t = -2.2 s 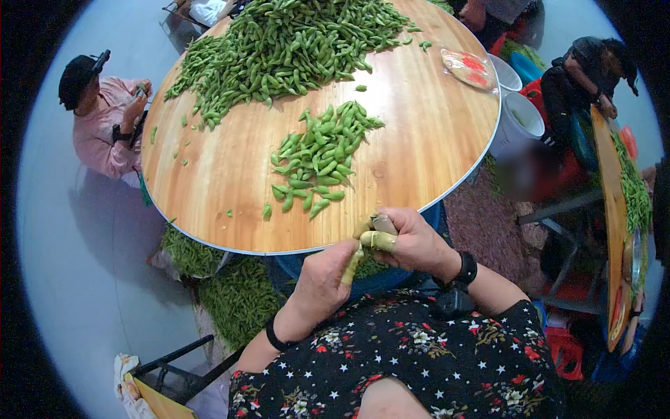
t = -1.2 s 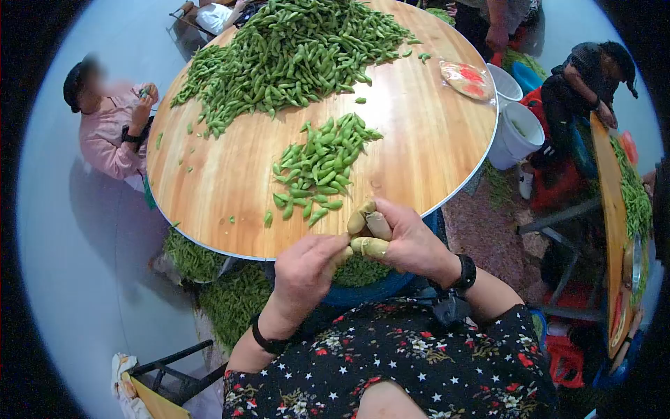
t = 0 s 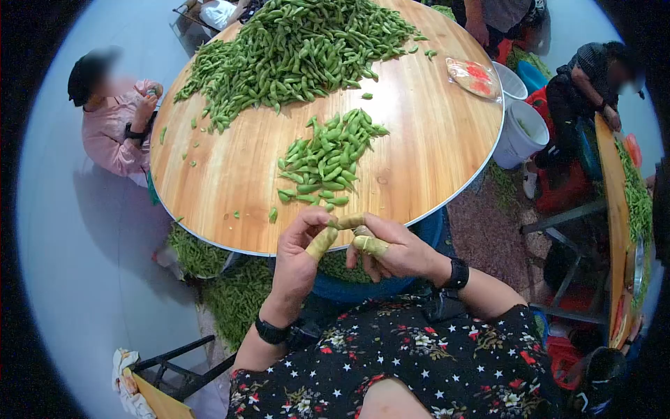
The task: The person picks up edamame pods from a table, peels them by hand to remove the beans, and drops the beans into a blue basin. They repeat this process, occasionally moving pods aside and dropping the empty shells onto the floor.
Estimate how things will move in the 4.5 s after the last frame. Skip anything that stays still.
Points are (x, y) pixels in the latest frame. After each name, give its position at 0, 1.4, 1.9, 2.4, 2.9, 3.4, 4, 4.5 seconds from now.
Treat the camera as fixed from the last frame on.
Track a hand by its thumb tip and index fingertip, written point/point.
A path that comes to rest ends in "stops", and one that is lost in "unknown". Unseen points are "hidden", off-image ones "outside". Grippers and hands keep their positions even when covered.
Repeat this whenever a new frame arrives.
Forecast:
small shelling knife: (362, 233) hidden (369, 249) (371, 259) (379, 250) (360, 235) (357, 229) (376, 263)
green edamame pod: (334, 223) (355, 261) (352, 254) hidden hidden hidden hidden hidden
green edamame pod: hidden hidden hidden hidden hidden hidden (337, 226) (351, 260)
left hand: (332, 228)/(329, 219) (341, 272)/(347, 261) (339, 263)/(345, 249) (292, 295)/(285, 287) (251, 264)/(247, 254) (291, 201)/(290, 190) (333, 236)/(331, 227) (334, 267)/(342, 259)
right hand: (356, 238)/(342, 229) (367, 264)/(363, 262) (356, 259)/(355, 258) (368, 266)/(368, 257) (380, 258)/(379, 252) (355, 241)/(349, 238) (353, 239)/(345, 221) (354, 250)/(352, 259)

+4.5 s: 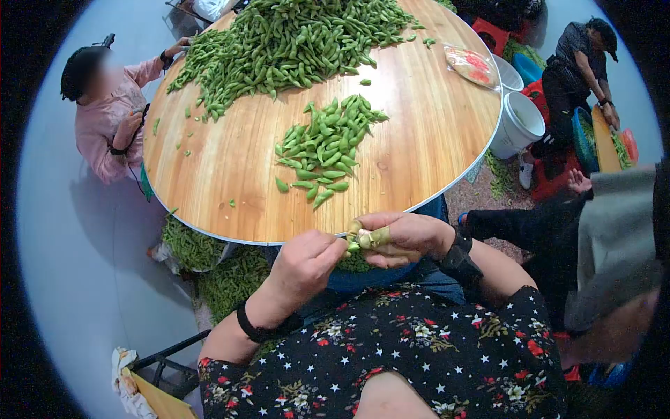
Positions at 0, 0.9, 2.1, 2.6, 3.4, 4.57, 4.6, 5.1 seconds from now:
small shelling knife: (379, 249) (377, 217) (387, 219) (375, 217) (355, 214) hidden hidden hidden
green edamame pod: (353, 246) (355, 225) (345, 228) hidden hidden hidden hidden hidden
green edamame pod: (322, 198) (322, 198) (322, 198) (322, 199) (337, 206) (359, 224) (359, 227) hidden
left hand: (336, 254)/(344, 245) (339, 240)/(345, 222) (337, 237)/(334, 232) (296, 273)/(287, 269) (328, 219)/(334, 200) (355, 232)/(358, 216) (355, 232)/(357, 216) (395, 237)/(390, 222)
right hand: (356, 236)/(354, 246) (361, 225)/(360, 228) (371, 227)/(374, 218) (341, 215)/(337, 205) (351, 220)/(347, 226) (395, 240)/(383, 239) (395, 240)/(382, 239) (399, 244)/(389, 250)

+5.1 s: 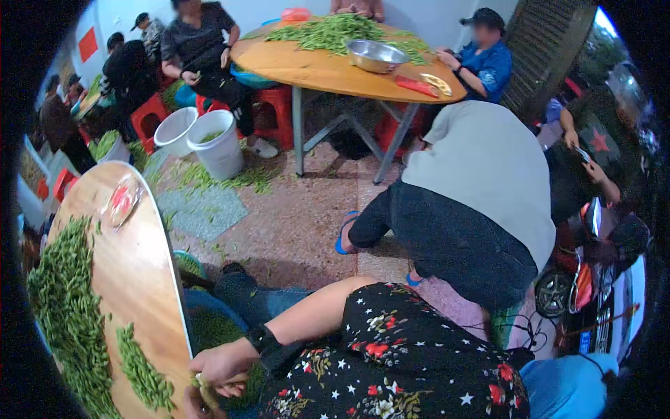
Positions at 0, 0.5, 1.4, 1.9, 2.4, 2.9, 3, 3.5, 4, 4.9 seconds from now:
small shelling knife: hidden hidden (205, 384) (211, 380) (219, 378) (227, 375) (229, 374) (227, 300) (187, 394) (191, 411)
green edamame pod: hidden hidden (212, 399) (210, 395) outside hidden hidden hidden hidden hidden
green edamame pod: hidden hidden hidden hidden hidden hidden (142, 379) (148, 383) (181, 399) (191, 418)
left hand: (202, 387)/(192, 385) (192, 384)/(187, 379) (219, 408)/(214, 402) (219, 402)/(205, 399) outside (151, 396)/(146, 393) (141, 379)/(137, 377) (151, 378)/(144, 373) (187, 407)/(181, 404) outside/(176, 418)
right hand: (207, 389)/(213, 394) (204, 389)/(210, 379) (218, 403)/(220, 387) (217, 395)/(219, 379) (230, 397)/(228, 393) (210, 381)/(215, 385) (211, 381)/(217, 386) (204, 297)/(205, 308) (188, 400)/(191, 400) (191, 418)/(192, 417)

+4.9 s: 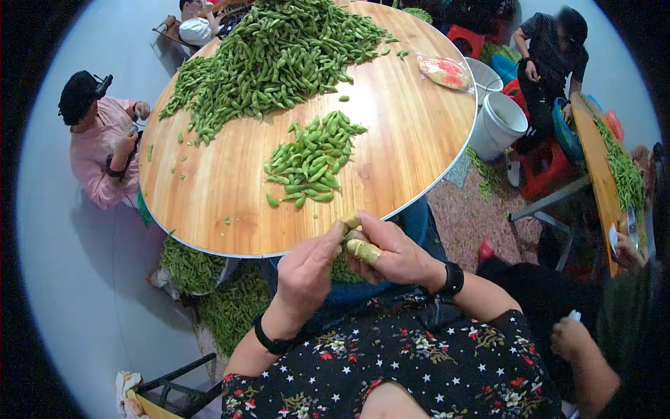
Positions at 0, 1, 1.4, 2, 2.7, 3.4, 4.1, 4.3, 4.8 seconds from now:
small shelling knife: (357, 238) (361, 228) (358, 225) (361, 228) (377, 203) (373, 217) (384, 259) (378, 249) (385, 245)
green edamame pod: hidden hidden hidden hidden (361, 185) (360, 221) (351, 218) stops
left hand: (332, 246)/(340, 223) (334, 242)/(340, 228) (337, 254)/(337, 230) (311, 192)/(310, 182) (349, 201)/(355, 178) (350, 227)/(362, 198) (343, 235)/(346, 218) (340, 225)/(340, 210) (338, 225)/(347, 211)
right hand: (348, 241)/(343, 240) (346, 238)/(354, 225) (346, 235)/(347, 229) (355, 235)/(352, 225) (371, 204)/(356, 197) (365, 222)/(351, 210) (356, 224)/(349, 232) (352, 219)/(343, 226) (357, 219)/(346, 227)

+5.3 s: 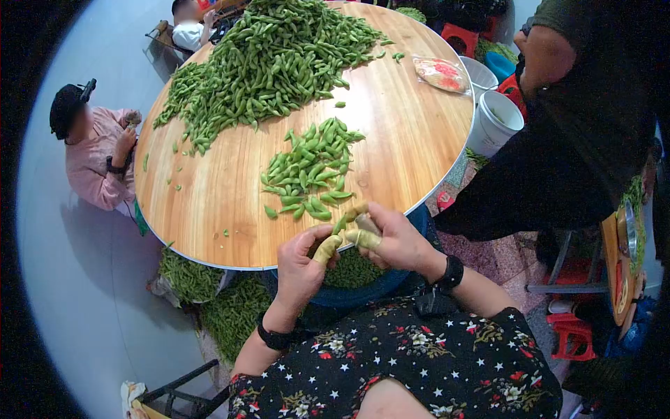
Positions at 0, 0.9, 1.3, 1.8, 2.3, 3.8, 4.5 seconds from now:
small shelling knife: (367, 225) (366, 218) (373, 252) (380, 261) hidden (364, 232) (373, 252)
green edamame pod: (340, 223) (346, 238) (353, 224) (357, 227) (314, 261) hidden hidden
green edamame pod: hidden hidden hidden hidden hidden (329, 209) (339, 222)
left hand: (336, 242)/(336, 232) (342, 234)/(342, 228) (336, 240)/(341, 227) (344, 245)/(349, 234) (303, 270)/(303, 261) (330, 215)/(332, 204) (325, 223)/(334, 213)
right hand: (350, 230)/(350, 227) (350, 222)/(342, 211) (352, 223)/(343, 212) (353, 227)/(346, 229) (353, 256)/(346, 252) (353, 220)/(341, 211) (351, 224)/(338, 221)

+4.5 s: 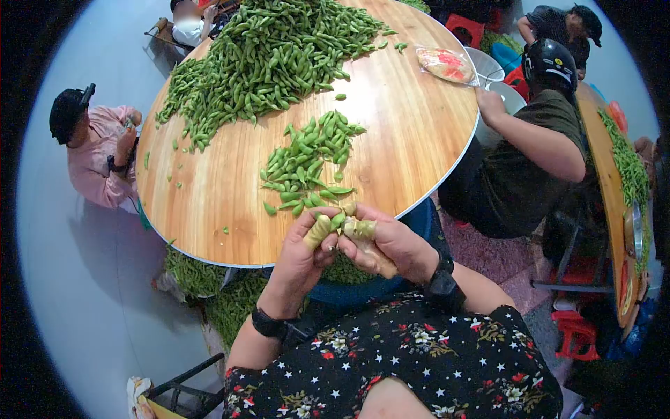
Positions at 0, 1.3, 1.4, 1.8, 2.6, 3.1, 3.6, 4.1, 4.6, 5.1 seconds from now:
small shelling knife: (372, 251) (369, 232) (373, 232) (378, 235) (375, 241) (362, 240) (390, 262) (368, 228) (369, 236) (373, 229)
green edamame pod: (337, 220) (338, 246) (336, 242) (348, 237) hidden hidden hidden hidden hidden hidden
green edamame pod: hidden hidden hidden hidden (340, 237) (343, 240) (353, 256) (350, 247) (355, 279) hidden
left hand: (322, 221)/(332, 210) (344, 257)/(350, 247) (343, 258)/(352, 246) (330, 245)/(336, 232) (332, 246)/(337, 237) (336, 249)/(336, 240) (333, 265)/(343, 253) (353, 252)/(350, 242) (351, 266)/(350, 258) (336, 206)/(336, 197)
right hand: (349, 222)/(336, 219) (361, 246)/(366, 236) (362, 245)/(374, 237) (368, 248)/(367, 235) (368, 246)/(357, 244) (356, 247)/(358, 242) (359, 248)/(355, 258) (356, 236)/(359, 230) (354, 249)/(357, 251) (362, 255)/(360, 253)

